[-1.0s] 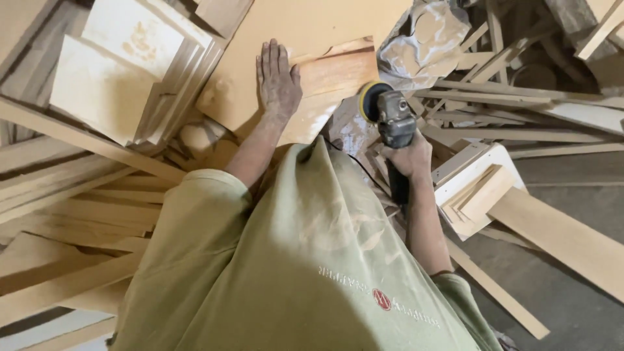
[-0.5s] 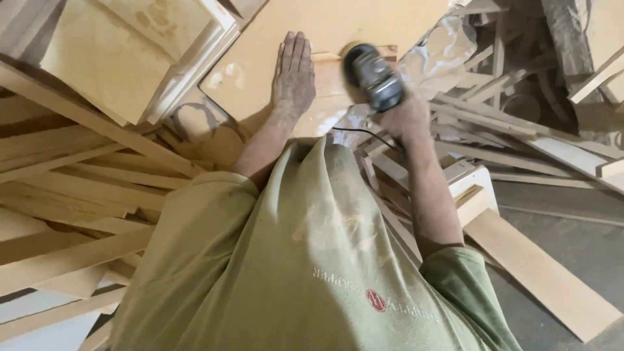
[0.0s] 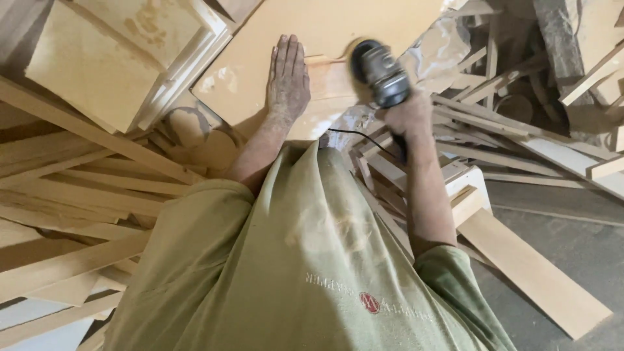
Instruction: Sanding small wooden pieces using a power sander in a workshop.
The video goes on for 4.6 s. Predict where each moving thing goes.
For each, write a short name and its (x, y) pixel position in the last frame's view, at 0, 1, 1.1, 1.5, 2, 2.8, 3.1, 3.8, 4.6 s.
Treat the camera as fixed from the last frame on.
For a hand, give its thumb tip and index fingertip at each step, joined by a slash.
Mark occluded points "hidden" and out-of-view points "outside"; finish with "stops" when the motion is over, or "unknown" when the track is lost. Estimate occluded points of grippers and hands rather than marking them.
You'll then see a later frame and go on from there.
black power sander with yellow disc: (389, 90) (402, 116) (374, 123) (407, 134) (404, 134) (423, 140) (423, 173) (420, 173) (420, 109)
small pinkish wooden board: (331, 78) (340, 76) (341, 72) (341, 73) (342, 73) (348, 74) (356, 75) (338, 79) (343, 71)
left hand: (306, 69)/(298, 41) (306, 68)/(300, 41) (305, 68)/(299, 42) (304, 68)/(300, 43) (306, 68)/(301, 44) (307, 65)/(303, 41) (353, 76)/(370, 59) (315, 59)/(285, 50) (317, 69)/(309, 39)
right hand: (384, 115)/(395, 79) (397, 134)/(404, 117) (377, 146)/(382, 118) (390, 146)/(410, 133) (394, 147)/(413, 137) (402, 153)/(418, 145) (411, 175)/(412, 170) (405, 179)/(409, 175) (409, 129)/(418, 111)

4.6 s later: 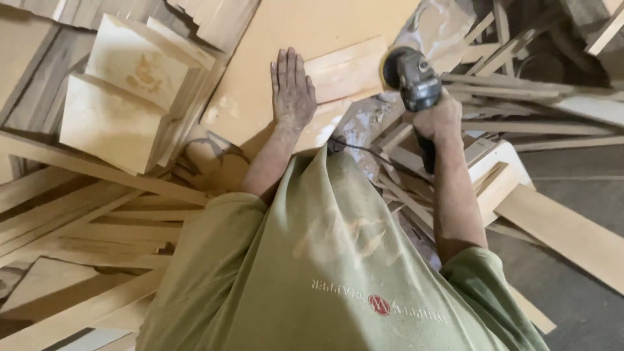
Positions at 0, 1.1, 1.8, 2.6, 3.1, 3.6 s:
black power sander with yellow disc: (420, 95) (416, 107) (415, 114) (440, 134) (454, 164) (456, 163)
small pinkish wooden board: (335, 73) (335, 70) (337, 68) (342, 68) (338, 70) (343, 29)
left hand: (310, 77)/(297, 51) (311, 77)/(297, 51) (310, 76)/(296, 51) (313, 76)/(299, 49) (364, 92)/(358, 55) (304, 47)/(311, 31)
right hand: (411, 117)/(419, 97) (413, 122)/(425, 106) (411, 136)/(419, 116) (427, 139)/(430, 134) (454, 159)/(448, 160) (462, 160)/(449, 152)

